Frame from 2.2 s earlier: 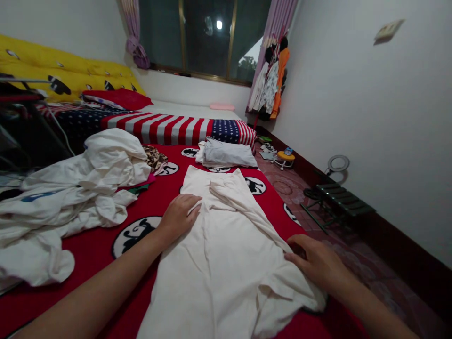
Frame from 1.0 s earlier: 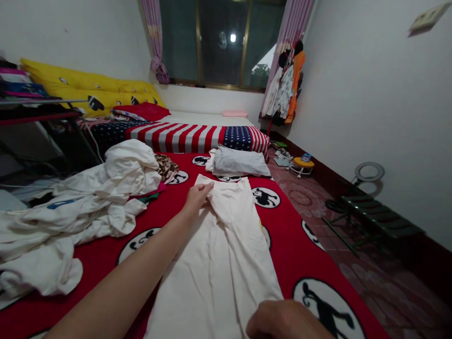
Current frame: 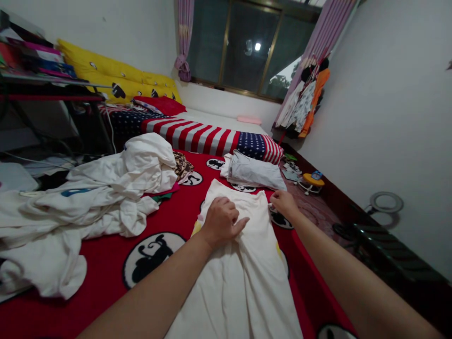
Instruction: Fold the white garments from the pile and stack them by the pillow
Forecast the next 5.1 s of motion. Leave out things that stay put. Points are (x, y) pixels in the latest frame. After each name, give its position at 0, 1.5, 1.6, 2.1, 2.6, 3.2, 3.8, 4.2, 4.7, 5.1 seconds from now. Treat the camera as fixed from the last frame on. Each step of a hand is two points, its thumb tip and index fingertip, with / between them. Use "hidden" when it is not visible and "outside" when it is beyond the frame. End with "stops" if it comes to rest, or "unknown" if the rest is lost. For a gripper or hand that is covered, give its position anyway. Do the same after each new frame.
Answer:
white shirt with yellow and pink lettering: (239, 266) (237, 270) (238, 270) (238, 272) (236, 270) (234, 274) (234, 281) (235, 299) (239, 309) (246, 315)
left hand: (248, 221)/(236, 225) (227, 207)/(230, 202) (227, 208)/(230, 203) (224, 205)/(226, 193) (240, 207)/(228, 189) (229, 214)/(230, 197) (212, 206)/(217, 198) (198, 251)/(214, 247) outside outside
right hand: (272, 198)/(270, 200) (270, 218)/(275, 222) (275, 217)/(279, 223) (260, 209)/(257, 204) (243, 199)/(244, 200) (243, 207)/(242, 199) (268, 249)/(259, 238) outside/(287, 327) outside outside/(290, 334)

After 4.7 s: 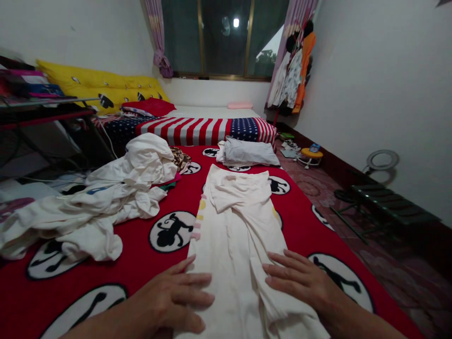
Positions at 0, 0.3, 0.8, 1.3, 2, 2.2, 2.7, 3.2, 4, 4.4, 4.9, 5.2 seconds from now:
white shirt with yellow and pink lettering: (239, 247) (239, 240) (238, 203) (236, 233) (238, 229) (239, 230) (236, 229) (231, 232) (226, 233) (226, 233) (228, 237) (229, 237)
left hand: (181, 333)/(218, 337) (209, 268)/(217, 269) (216, 209)/(216, 203) (192, 245)/(188, 257) (233, 241)/(244, 206) (227, 228)/(237, 222) (213, 198)/(207, 201) (243, 184)/(241, 185) (203, 201)/(194, 210) (209, 191)/(208, 198) (206, 206)/(200, 210) (204, 228)/(204, 220)
right hand: (291, 306)/(265, 284) (284, 250)/(273, 250) (265, 210)/(267, 200) unknown

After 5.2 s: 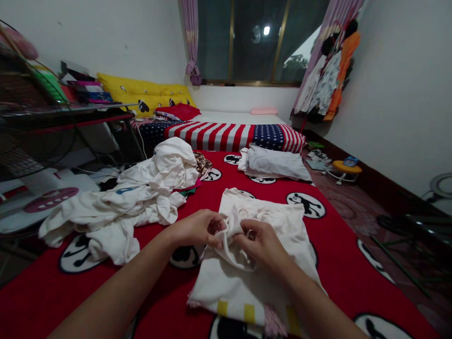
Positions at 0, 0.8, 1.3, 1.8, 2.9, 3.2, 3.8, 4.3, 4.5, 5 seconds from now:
white shirt with yellow and pink lettering: (251, 266) (256, 260) (255, 263) (256, 263) (256, 257) (257, 260) (261, 257) (257, 258) stops
left hand: (223, 249)/(223, 238) (237, 240)/(243, 229) (249, 229)/(256, 221) (241, 225)/(248, 217) (242, 195)/(230, 184) (241, 200)/(237, 190) (271, 226)/(273, 225) (259, 219)/(259, 211) (259, 217)/(260, 209) (258, 209)/(253, 208)
right hand: (240, 237)/(242, 242) (264, 220)/(262, 216) (262, 216)/(255, 184) (269, 238)/(256, 225) (299, 207)/(302, 212) (294, 207)/(301, 214) (290, 218)/(288, 215) (286, 226)/(282, 224) (286, 230)/(281, 228) (275, 221)/(275, 223)

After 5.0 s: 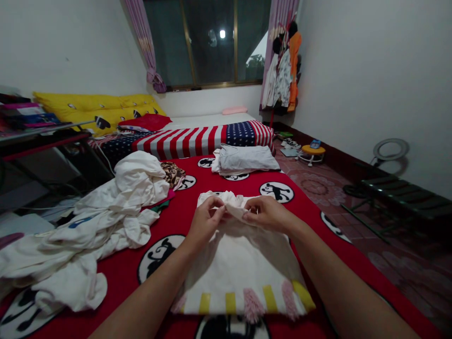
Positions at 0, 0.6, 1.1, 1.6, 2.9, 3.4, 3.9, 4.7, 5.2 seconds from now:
white shirt with yellow and pink lettering: (242, 254) (244, 253) (244, 251) (244, 247) hidden (243, 123) (245, 158) stops
left hand: (228, 207)/(225, 207) (228, 220)/(226, 205) (214, 211)/(214, 201) (201, 205)/(202, 196) (195, 207)/(198, 199) (195, 206)/(198, 198) (195, 205)/(198, 199) (159, 189)/(163, 179) (141, 187)/(147, 180)
right hand: (246, 215)/(248, 216) (268, 197)/(274, 198) (274, 195)/(274, 187) (249, 214)/(249, 200) unknown

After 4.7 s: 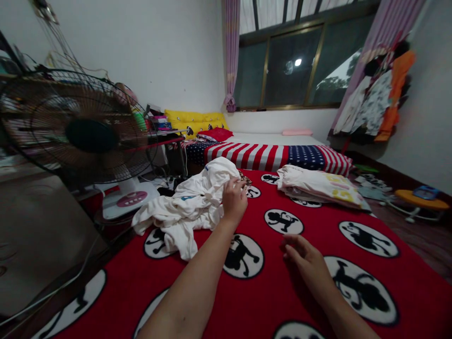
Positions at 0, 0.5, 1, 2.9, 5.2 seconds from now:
white T-shirt with blue Chinese characters: (218, 177) (223, 175) (277, 217) (292, 242) (269, 243)
left hand: (243, 192)/(246, 184) (231, 186)/(233, 181) (333, 276)/(347, 270) (248, 193)/(245, 184) unknown

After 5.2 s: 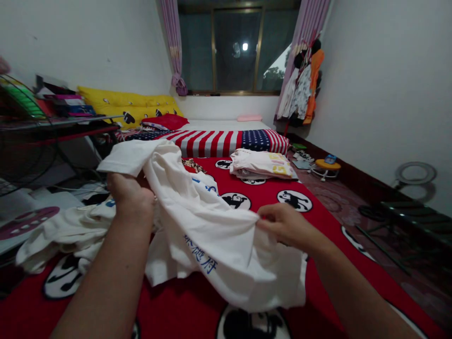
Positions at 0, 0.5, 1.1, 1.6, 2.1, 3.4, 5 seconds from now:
white T-shirt with blue Chinese characters: (212, 231) (265, 203) (231, 213) (224, 207) (235, 227) (221, 259) (233, 250)

